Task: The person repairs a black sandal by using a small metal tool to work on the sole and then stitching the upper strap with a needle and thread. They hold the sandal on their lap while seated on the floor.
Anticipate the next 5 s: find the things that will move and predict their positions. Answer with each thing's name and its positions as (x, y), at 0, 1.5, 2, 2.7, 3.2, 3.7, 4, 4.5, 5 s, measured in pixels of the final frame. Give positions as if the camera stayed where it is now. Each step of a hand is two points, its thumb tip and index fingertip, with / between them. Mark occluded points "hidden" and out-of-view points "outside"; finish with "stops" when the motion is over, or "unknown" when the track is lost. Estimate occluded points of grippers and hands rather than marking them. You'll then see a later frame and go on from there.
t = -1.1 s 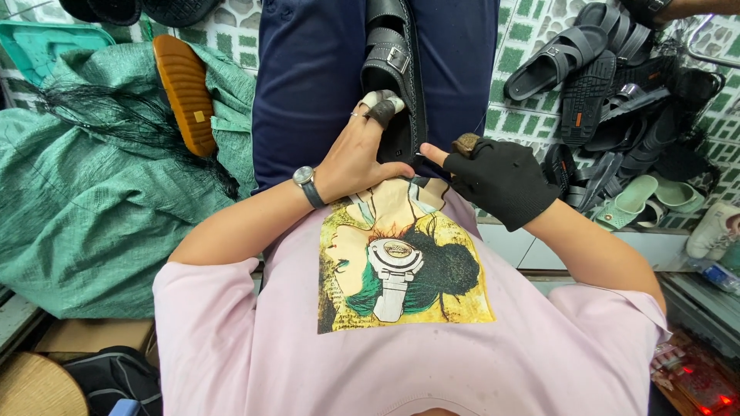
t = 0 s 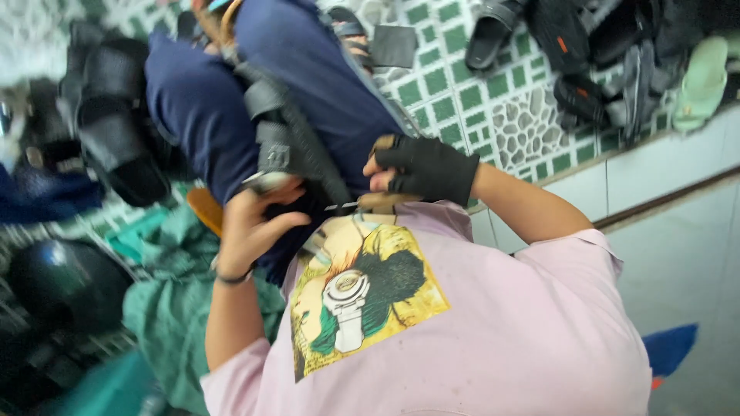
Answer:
wooden-handled stitching awl: (377, 202) (367, 186) stops
thin black thread: hidden hidden hidden hidden hidden hidden hidden (282, 266) (275, 226)
left hand: (304, 215)/(288, 179) (242, 89)/(187, 65) (239, 123)/(187, 103) (289, 287)/(293, 267) unknown
right hand: (370, 176)/(367, 166) (536, 16)/(536, 16) (436, 102)/(425, 99) (345, 293)/(327, 296) (424, 225)/(423, 221) outside (224, 179)/(220, 177) (327, 277)/(317, 271) (369, 167)/(364, 160)

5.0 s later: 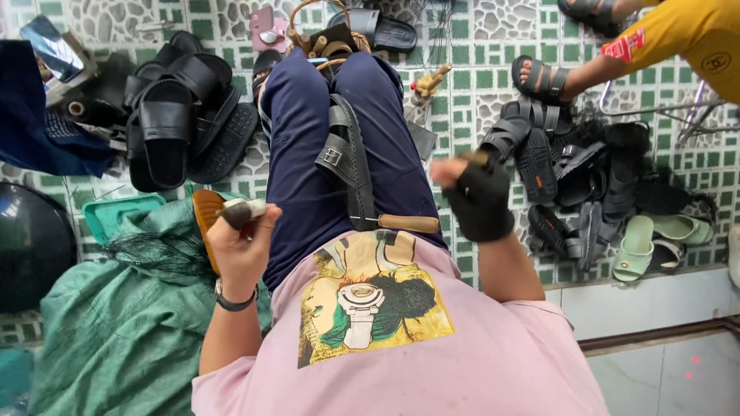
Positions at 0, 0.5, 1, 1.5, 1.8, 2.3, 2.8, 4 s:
wooden-handled stitching awl: (402, 223) (402, 223) (402, 223) (399, 224) (397, 225) (394, 227) (387, 228) hidden
thin black thread: (341, 192) (339, 105) (273, 165) (335, 226) (321, 223) (296, 219) (355, 225) (389, 210)
left hand: (281, 206)/(273, 207) (256, 168)/(255, 168) (156, 182)/(129, 188) (323, 231)/(323, 222) (328, 257)/(325, 251) (233, 221)/(238, 224) (358, 236)/(350, 213) (345, 236)/(344, 220)
right hand: (432, 168)/(431, 162) (422, 52)/(412, 52) (443, 170)/(443, 167) (349, 234)/(355, 232) (335, 232)/(333, 230) (390, 226)/(379, 209) (384, 229)/(375, 205) (425, 204)/(425, 194)

